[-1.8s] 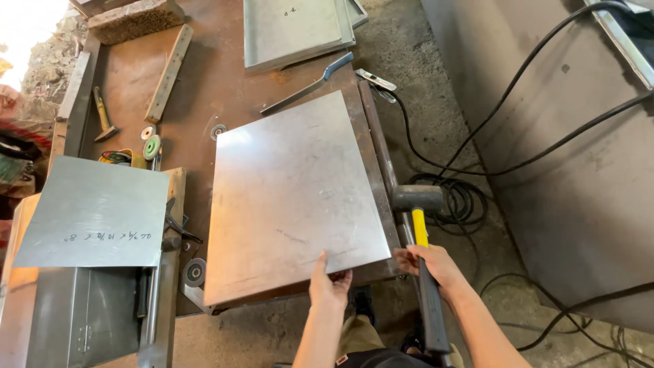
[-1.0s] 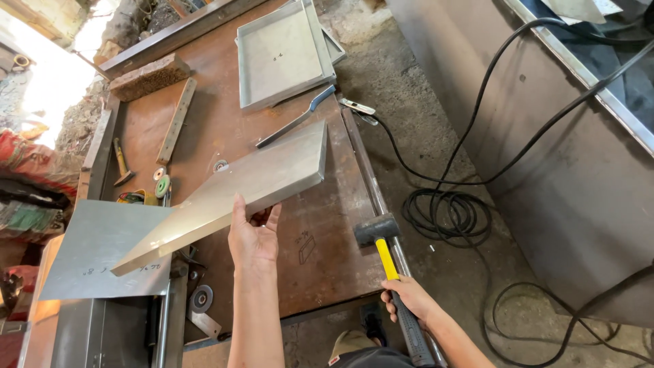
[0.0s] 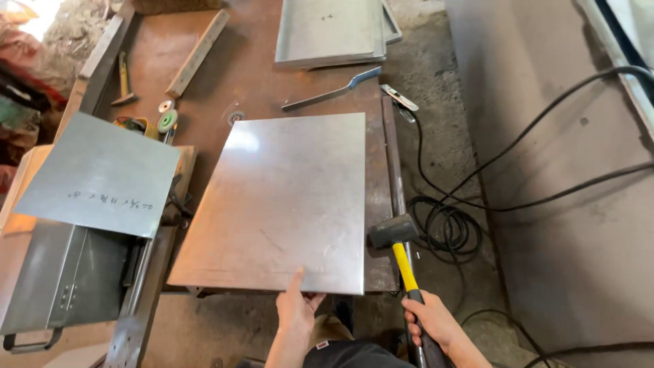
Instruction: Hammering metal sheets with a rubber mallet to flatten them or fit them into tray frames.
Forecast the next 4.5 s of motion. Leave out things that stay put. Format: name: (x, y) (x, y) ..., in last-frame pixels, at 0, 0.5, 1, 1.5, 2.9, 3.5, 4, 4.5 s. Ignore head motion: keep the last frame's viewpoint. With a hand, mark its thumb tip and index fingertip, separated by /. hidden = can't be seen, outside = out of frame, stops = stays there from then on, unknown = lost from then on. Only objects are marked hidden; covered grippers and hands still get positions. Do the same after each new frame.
yellow-handled rubber mallet: (408, 278) (392, 189) (373, 197) (390, 207) (395, 140) (382, 137) (382, 135) (390, 182)
left hand: (297, 269)/(301, 271) (311, 281)/(307, 286) (311, 283)/(307, 292) (316, 275)/(317, 288) (367, 213)/(349, 193) (333, 164)/(320, 152) stops
right hand: (403, 301)/(403, 303) (390, 221)/(402, 225) (373, 219)/(385, 227) (381, 235)/(387, 241) (387, 170)/(398, 175) (381, 164)/(392, 165) (379, 161)/(389, 163) (393, 208)/(403, 209)

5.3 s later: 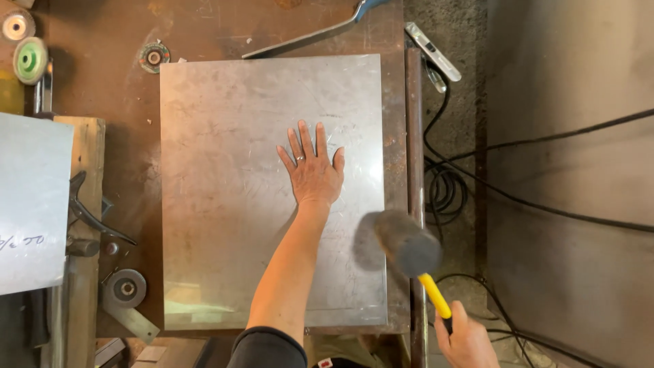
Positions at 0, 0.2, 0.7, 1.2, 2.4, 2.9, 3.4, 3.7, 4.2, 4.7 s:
large steel tray: (273, 192) (273, 192) (273, 192) (273, 192) (297, 155) (332, 182) (322, 183) (328, 188) (246, 180) (230, 182)
yellow-handled rubber mallet: (429, 286) (418, 300) (392, 315) (418, 347) (450, 326) (461, 235) (475, 236) (485, 236) (464, 271) (428, 281)
left hand: (340, 151)/(317, 125) (345, 152)/(322, 126) (360, 141)/(339, 113) (309, 299)/(304, 302) (196, 251)/(176, 257) (202, 267)/(203, 262) (210, 251)/(198, 255) (142, 279)/(175, 267) (115, 319)/(99, 262) (79, 318)/(64, 268)
right hand: (439, 312)/(450, 309) (437, 345)/(448, 327) (401, 365)/(412, 357) outside (428, 366)/outside (431, 264)/(431, 254) unknown

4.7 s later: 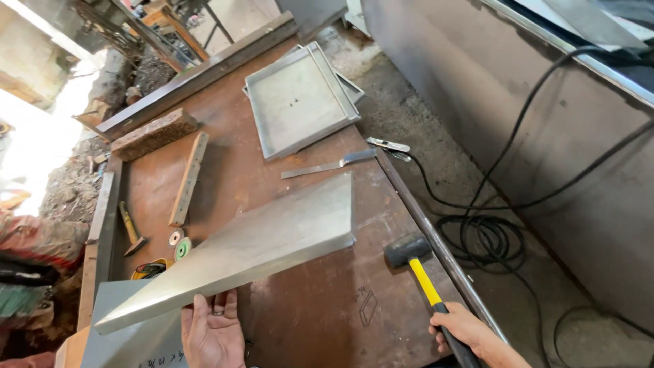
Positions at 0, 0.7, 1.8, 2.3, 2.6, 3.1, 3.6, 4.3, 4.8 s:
large steel tray: (255, 243) (249, 236) (316, 255) (336, 261) (351, 293) stops
yellow-handled rubber mallet: (427, 286) (422, 275) hidden hidden hidden (431, 319) (446, 333) (473, 332) (449, 284)
metal sheet with handwritten measurements: (138, 342) (138, 342) (138, 342) (138, 342) (138, 342) (111, 311) (291, 238) (343, 253) (363, 232)
left hand: (195, 300)/(188, 280) (196, 293)/(191, 277) (252, 184)/(257, 187) (265, 245)/(267, 245) (219, 355)/(207, 362) (142, 302)/(158, 303) (239, 245)/(240, 248) (293, 253)/(293, 265) (379, 227)/(369, 209)

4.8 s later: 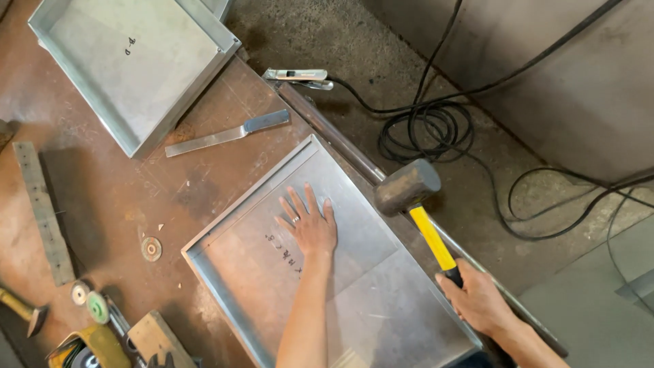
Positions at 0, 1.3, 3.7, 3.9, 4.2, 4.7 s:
large steel tray: (327, 276) (327, 276) (327, 276) (327, 276) (327, 276) (303, 261)
yellow-handled rubber mallet: (432, 238) (450, 211) (360, 256) (284, 311) outside outside
metal sheet with handwritten measurements: (312, 237) (312, 237) (191, 358) outside outside outside
left hand: (327, 205)/(304, 188) (343, 226)/(317, 208) outside outside outside unknown
right hand: (435, 280)/(450, 288) (439, 249)/(450, 255) (384, 295)/(402, 293) (297, 353)/(319, 351) outside (394, 349)/(388, 334)

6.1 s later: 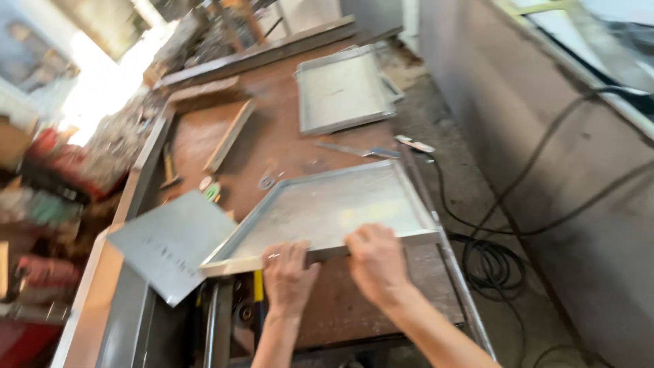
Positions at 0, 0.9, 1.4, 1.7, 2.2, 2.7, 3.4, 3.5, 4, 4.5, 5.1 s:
large steel tray: (327, 213) (358, 203) (381, 230) (385, 228) stops
yellow-handled rubber mallet: (259, 291) (259, 291) (259, 291) (259, 291) (275, 262) (304, 267) (313, 209) (300, 198) (306, 203) (337, 238) (344, 235)
left hand: (312, 266)/(306, 243) (292, 247)/(291, 247) (371, 327)/(363, 317) (277, 267)/(273, 273) (259, 257)/(259, 265) (266, 284)/(266, 288) (360, 239)/(332, 241) (361, 238)/(331, 241) (362, 237)/(331, 239) (362, 237)/(332, 238) (333, 249)/(352, 251)
right hand: (354, 254)/(350, 245) (345, 247)/(336, 230) (390, 322)/(397, 317) (390, 320)/(397, 311) (307, 278)/(314, 278) (287, 269)/(294, 271) (309, 199)/(298, 195) (299, 191)/(286, 185) (303, 196)/(286, 189) (331, 219)/(308, 219) (326, 229)/(331, 236)

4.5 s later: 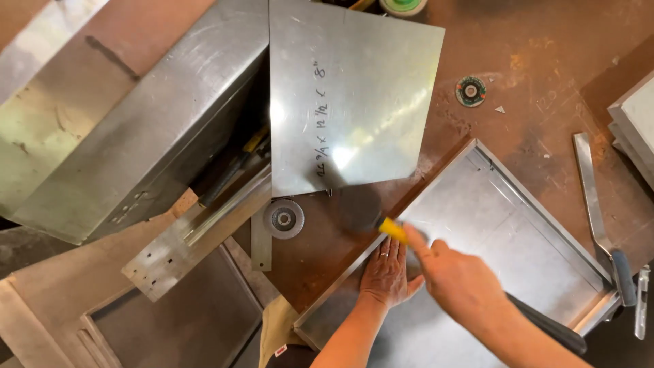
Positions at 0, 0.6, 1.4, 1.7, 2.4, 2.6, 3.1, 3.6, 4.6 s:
large steel tray: (460, 271) (460, 271) (463, 295) (499, 336) (515, 341) (478, 330) (447, 270) (456, 284) (456, 284)
yellow-handled rubber mallet: (404, 235) (412, 238) (300, 194) (288, 203) (288, 203) (288, 203) (288, 203) (288, 203) (308, 214)
metal sheet with handwritten measurements: (349, 100) (349, 100) (349, 100) (349, 100) (349, 100) (349, 100) (310, 51) (330, 92) (449, 253)
left hand: (424, 278)/(399, 231) (388, 303)/(399, 319) (233, 252)/(221, 239) (247, 333)/(252, 311) outside/(246, 356) (237, 321)/(230, 313) (246, 135)/(226, 119) (304, 111)/(290, 144) (300, 235)/(283, 228)
right hand: (432, 266)/(412, 223) (411, 267)/(404, 270) outside outside outside outside (343, 358)/(358, 355) (370, 312)/(370, 311) (442, 266)/(494, 253)

